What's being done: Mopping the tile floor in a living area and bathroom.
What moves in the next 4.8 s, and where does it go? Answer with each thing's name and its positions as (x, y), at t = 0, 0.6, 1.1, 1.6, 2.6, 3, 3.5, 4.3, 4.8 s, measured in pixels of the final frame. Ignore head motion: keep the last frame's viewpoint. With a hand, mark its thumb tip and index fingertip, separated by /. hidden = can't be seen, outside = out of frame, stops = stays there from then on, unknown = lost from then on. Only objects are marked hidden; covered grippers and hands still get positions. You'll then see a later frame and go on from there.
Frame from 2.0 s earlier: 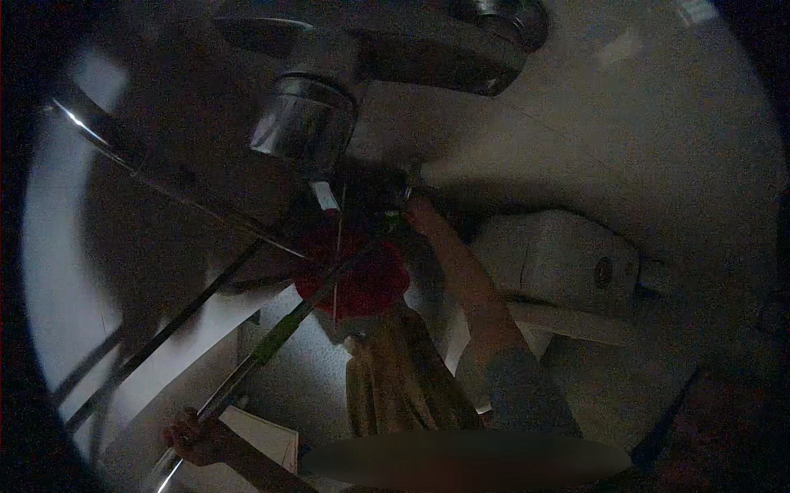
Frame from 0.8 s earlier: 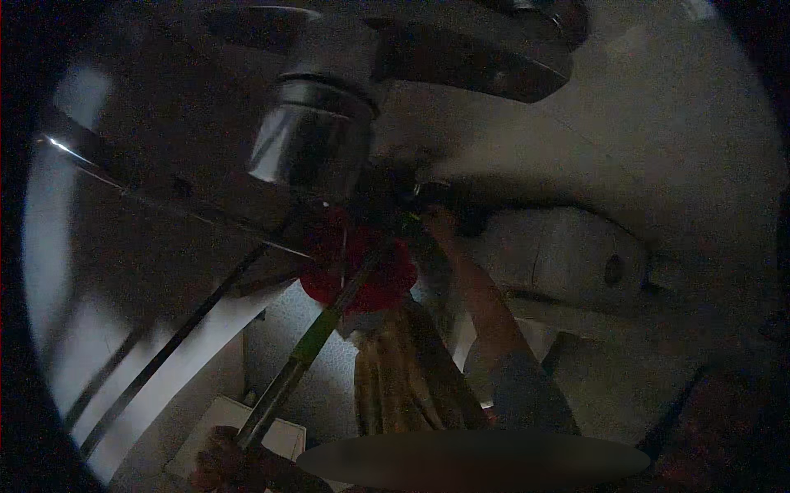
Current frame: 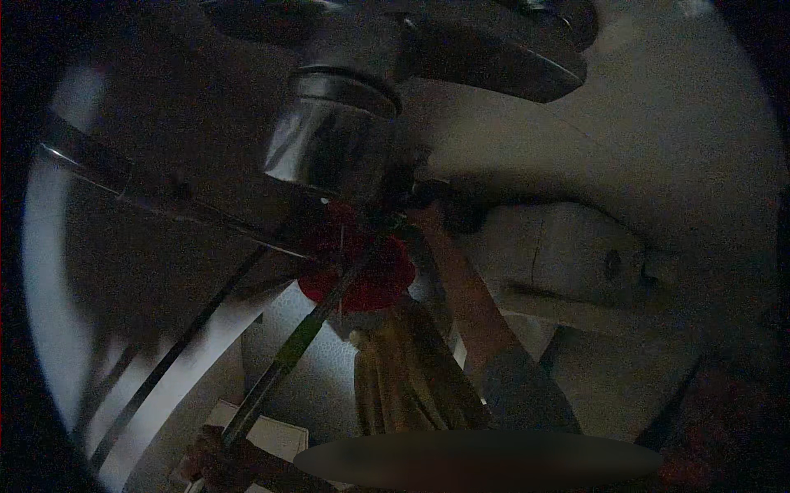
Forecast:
green flat mop with metal pole: (298, 341) (329, 345) (292, 341) (302, 338) (317, 397) (322, 465) outside outside outside
left hand: (203, 470)/(213, 468) (257, 486)/(261, 482) (234, 466)/(238, 466) (221, 443)/(222, 447) (219, 393)/(225, 403) (236, 485)/(228, 472) outside outside outside
right hand: (410, 195)/(423, 183) (430, 216)/(444, 203) (409, 209)/(424, 197) (429, 205)/(446, 194) (436, 377)/(439, 366) (395, 446)/(397, 440) (391, 482)/(391, 477) outside outside

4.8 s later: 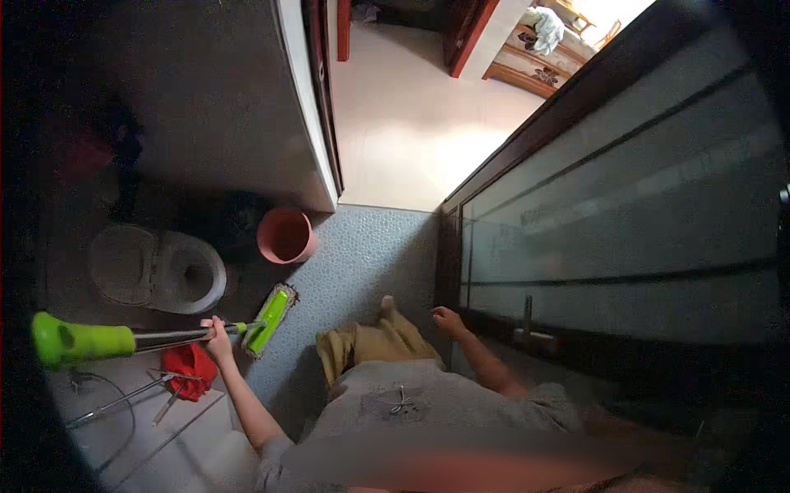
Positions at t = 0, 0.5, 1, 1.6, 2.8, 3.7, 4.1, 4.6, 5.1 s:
green flat mop with metal pole: (227, 329) (265, 315) (332, 240) (412, 143) (470, 57) (559, 80) (594, 105) (626, 132) (653, 171)
left hand: (214, 316)/(218, 325) (270, 302)/(269, 307) (343, 232)/(337, 236) (422, 136)/(414, 141) (453, 94)/(460, 90) (542, 111)/(545, 111) (575, 127)/(576, 128) (608, 150)/(609, 152) (633, 185)/(633, 186)
right hand: (433, 317)/(434, 312) (437, 296)/(435, 293) (459, 282)/(456, 279) (467, 257)/(467, 248) (508, 32)/(512, 38) (561, 44)/(567, 48) (601, 73)/(605, 77) (637, 105)/(639, 107) (667, 149)/(667, 151)

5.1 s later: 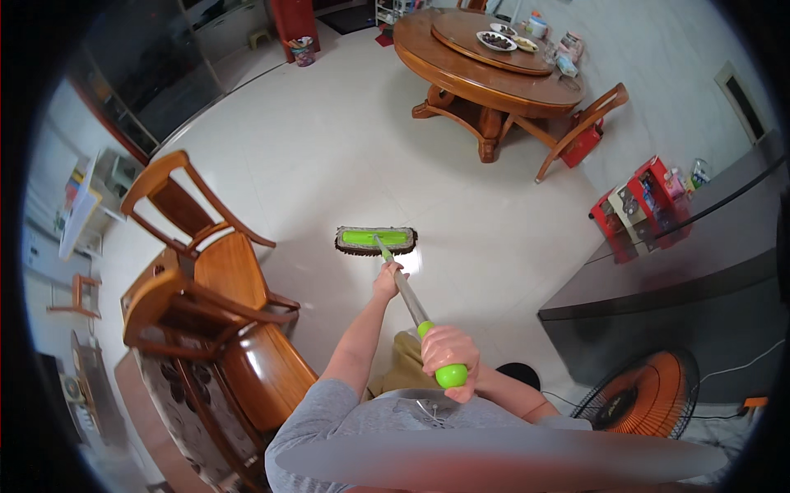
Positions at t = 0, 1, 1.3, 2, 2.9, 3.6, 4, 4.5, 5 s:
green flat mop with metal pole: (397, 276) (344, 60) (325, 40) (295, 18) outside (253, 6) (246, 22) (259, 48) (257, 22)
left hand: (407, 276)/(400, 269) (357, 94)/(355, 92) (335, 76)/(332, 72) (304, 34)/(305, 36) (287, 11)/(286, 11) (269, 8)/(271, 9) (257, 46)/(259, 45) (273, 80)/(275, 81) (273, 27)/(274, 28)
right hand: (445, 391)/(434, 372) (365, 22)/(360, 32) (354, 2)/(349, 10) outside outside outside outside (251, 10)/(254, 11) outside

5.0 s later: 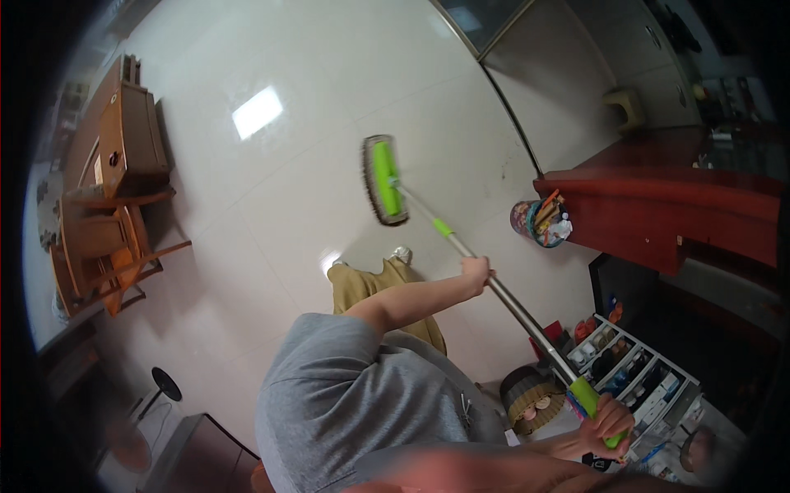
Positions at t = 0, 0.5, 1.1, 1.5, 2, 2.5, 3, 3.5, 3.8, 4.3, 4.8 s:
green flat mop with metal pole: (459, 246) (534, 230) (218, 215) (124, 172) (102, 108) (92, 78) hidden hidden hidden hidden hidden
left hand: (482, 260)/(480, 261) (538, 236)/(539, 237) (272, 193)/(272, 197) (182, 161)/(180, 165) (141, 108)/(140, 111) (126, 75)/(124, 78) (122, 46)/(121, 48) (119, 29)/(118, 30) (117, 22)/(116, 22) unknown
right hand: (626, 437)/(608, 434) (629, 447)/(621, 432) (210, 302)/(241, 310) (52, 206)/(58, 200) unknown

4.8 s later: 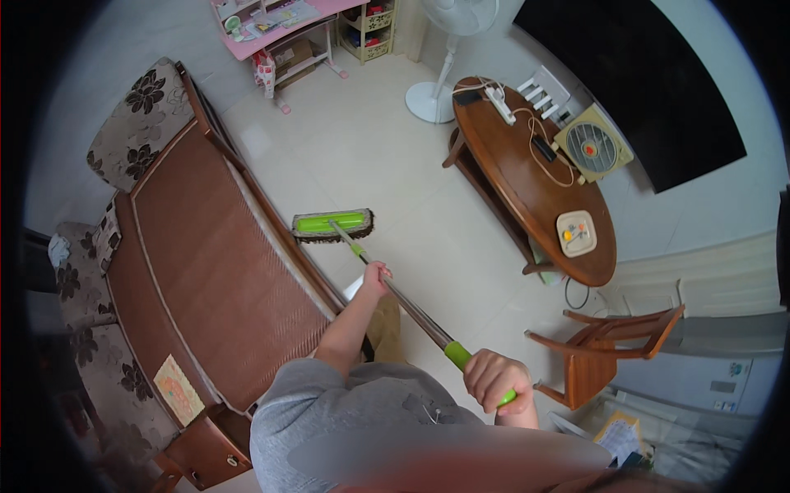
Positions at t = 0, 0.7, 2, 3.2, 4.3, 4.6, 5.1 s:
green flat mop with metal pole: (378, 274) (304, 126) (301, 88) (279, 43) (236, 62) (251, 61) (269, 64)
left hand: (381, 263)/(378, 269) (307, 115)/(304, 118) (297, 90)/(302, 86) (289, 84)/(289, 85) (260, 82)/(258, 88) (278, 77)/(268, 86) (311, 74)/(302, 86)
right hand: (502, 411)/(494, 405) (395, 66)/(392, 60) (390, 48)/(386, 45) outside (287, 12)/(282, 21) (315, 11)/(307, 14) outside

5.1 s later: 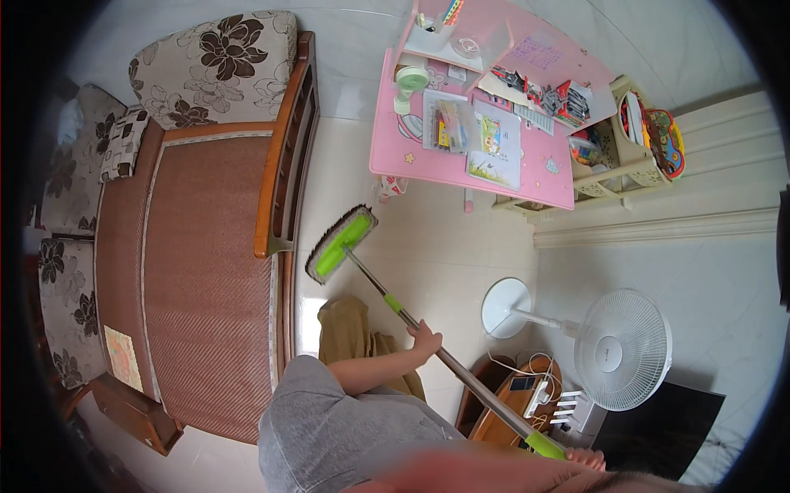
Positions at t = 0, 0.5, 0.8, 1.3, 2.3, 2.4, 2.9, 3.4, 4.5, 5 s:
green flat mop with metal pole: (405, 317) (390, 240) (395, 232) (458, 345) (567, 340) (571, 349) (607, 353) (604, 307) (607, 360) (594, 338)
left hand: (436, 334)/(418, 318) (401, 257)/(392, 241) (400, 239)/(399, 244) (446, 346)/(440, 355) (519, 334)/(514, 336) (522, 346)/(517, 347) (561, 342)/(555, 348) (560, 274)/(557, 286) (572, 352)/(563, 359) (566, 335)/(558, 339)
right hand: (586, 436)/(572, 449) (495, 421)/(478, 427) (521, 386)/(503, 400) (629, 472)/(608, 477) (634, 433)/(622, 437) (639, 440)/(628, 442) (647, 466)/(635, 466) (631, 412)/(626, 410) (655, 468)/(645, 466) (638, 436)/(629, 436)

